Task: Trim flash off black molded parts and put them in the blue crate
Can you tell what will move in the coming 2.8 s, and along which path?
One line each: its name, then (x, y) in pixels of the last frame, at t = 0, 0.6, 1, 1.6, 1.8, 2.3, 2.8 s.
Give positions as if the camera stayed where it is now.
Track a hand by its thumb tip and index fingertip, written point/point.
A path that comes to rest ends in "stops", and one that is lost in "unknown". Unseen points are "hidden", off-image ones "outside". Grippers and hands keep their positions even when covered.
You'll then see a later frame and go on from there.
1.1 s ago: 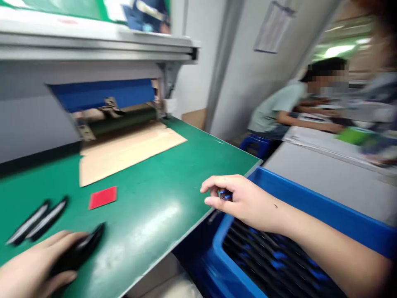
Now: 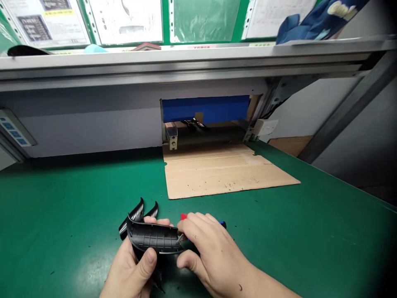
blue utility knife: (208, 228) (214, 233) (189, 237) (206, 260) (205, 237) (209, 230) (218, 236)
pair of curved black molded parts: (155, 238) (154, 251) (156, 253) (151, 250) (149, 244) (149, 243) (151, 254)
left hand: (152, 244)/(153, 220) (152, 259)/(155, 228) (151, 262)/(153, 229) (149, 258)/(149, 225) (145, 246)/(148, 220) (143, 245)/(145, 219) (148, 263)/(149, 227)
right hand: (180, 264)/(179, 239) (178, 286)/(188, 254) (192, 279)/(184, 243) outside/(198, 273) outside/(164, 284) (173, 263)/(176, 238) (168, 265)/(180, 253)

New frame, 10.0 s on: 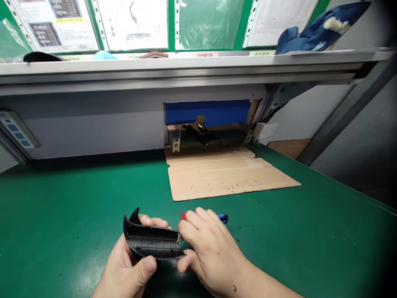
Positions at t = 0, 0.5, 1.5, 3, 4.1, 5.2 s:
blue utility knife: (210, 223) (188, 246) (207, 235) hidden (208, 288) (218, 288)
pair of ribbed black molded parts: (153, 241) (156, 245) (146, 233) (152, 247) (156, 259) (166, 267)
left hand: (152, 252)/(149, 221) (155, 256)/(150, 226) (145, 233)/(139, 215) (143, 258)/(141, 219) (153, 277)/(151, 232) (155, 257)/(172, 247)
right hand: (183, 269)/(187, 243) (188, 273)/(190, 254) (167, 266)/(177, 251) (181, 285)/(170, 277) (177, 294)/(175, 262) (181, 284)/(200, 286)

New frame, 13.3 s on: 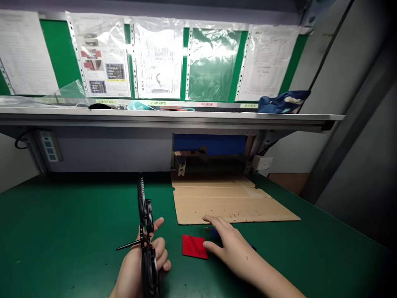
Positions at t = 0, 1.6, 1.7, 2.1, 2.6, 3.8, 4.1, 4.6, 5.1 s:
blue utility knife: (225, 237) (240, 244) stops
red square pad with dark back: (195, 247) (181, 275) (193, 247) (183, 272) (196, 246) (216, 255) stops
black sprue with attached molded parts: (146, 238) (163, 262) (163, 255) (164, 260) (164, 264) outside outside outside (185, 267)
left hand: (147, 224)/(162, 219) (177, 255)/(163, 294) (176, 253)/(165, 293) (176, 253)/(170, 292) (174, 250)/(187, 268) (176, 266)/(162, 286) (195, 296)/outside (197, 291)/outside (171, 245)/(164, 264)
right hand: (205, 237)/(202, 217) (189, 273)/(178, 251) (190, 269)/(180, 249) (193, 265)/(179, 252) (201, 249)/(187, 245) (207, 234)/(203, 238) outside/(193, 287) (205, 291)/(203, 288) (211, 226)/(212, 229)

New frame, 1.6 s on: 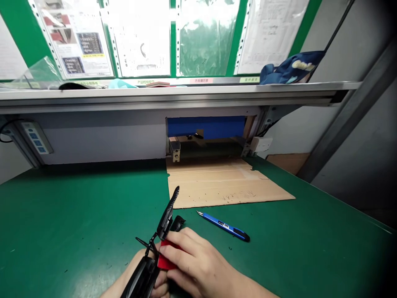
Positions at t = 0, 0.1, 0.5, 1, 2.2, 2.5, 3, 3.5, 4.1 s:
red square pad with dark back: (167, 257) (180, 230) (168, 254) (179, 230) (193, 242) (193, 242) (193, 242) (193, 242) hidden
black sprue with attached molded parts: (153, 244) (153, 238) (153, 243) (152, 246) (162, 280) (180, 282) (181, 280) (172, 249) (174, 230)
left hand: (167, 237)/(152, 272) (166, 235)/(154, 271) (166, 235)/(158, 270) (163, 232)/(175, 249) (162, 248)/(148, 266) (182, 273)/(164, 289) (181, 271)/(166, 290) (156, 229)/(151, 247) (169, 237)/(173, 244)
right hand: (176, 253)/(165, 234) (177, 250)/(167, 232) (180, 246)/(166, 235) (187, 232)/(173, 228) (195, 217)/(192, 220) outside/(182, 265) (193, 268)/(190, 265) (200, 209)/(202, 211) (187, 232)/(185, 217)

